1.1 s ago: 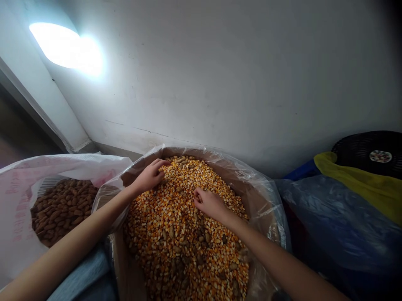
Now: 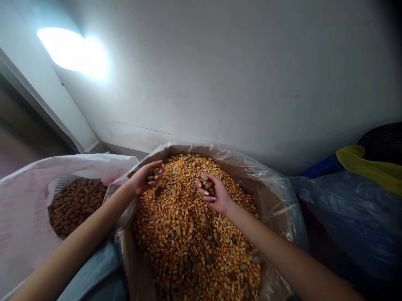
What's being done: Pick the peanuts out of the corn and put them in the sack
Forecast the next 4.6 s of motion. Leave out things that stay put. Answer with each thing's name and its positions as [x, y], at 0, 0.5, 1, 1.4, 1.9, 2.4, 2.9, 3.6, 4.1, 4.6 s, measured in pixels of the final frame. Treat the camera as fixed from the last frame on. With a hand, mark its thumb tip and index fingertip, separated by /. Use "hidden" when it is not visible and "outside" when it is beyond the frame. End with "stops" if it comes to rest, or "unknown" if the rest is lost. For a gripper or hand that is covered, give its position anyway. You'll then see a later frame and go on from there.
handful of peanuts in shells: [153, 176] [154, 190] [139, 186] [154, 189] [75, 190] hidden hidden hidden hidden hidden
handful of peanuts in shells: [207, 185] [194, 196] [204, 194] [202, 198] [203, 198] [145, 176] hidden hidden hidden hidden
left hand: [162, 164]/[163, 168] [162, 193]/[158, 194] [149, 171]/[146, 182] [161, 192]/[161, 187] [88, 188]/[88, 185] [46, 185]/[56, 175] [13, 227]/[25, 226] [190, 207]/[192, 203] [181, 237]/[179, 235] [205, 189]/[203, 188]
right hand: [205, 174]/[200, 178] [190, 196]/[189, 190] [197, 184]/[197, 185] [194, 188]/[194, 188] [193, 188]/[195, 188] [129, 160]/[135, 159] [143, 184]/[138, 179] [190, 210]/[188, 210] [208, 206]/[212, 210] [213, 197]/[212, 202]

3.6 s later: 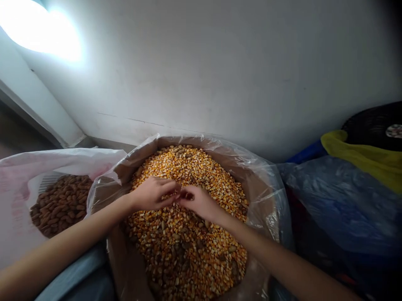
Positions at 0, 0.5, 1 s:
left hand: [178, 198]/[181, 194] [171, 226]/[169, 225] [195, 179]/[193, 179]
right hand: [178, 201]/[177, 200] [198, 196]/[202, 199] [202, 187]/[202, 192]

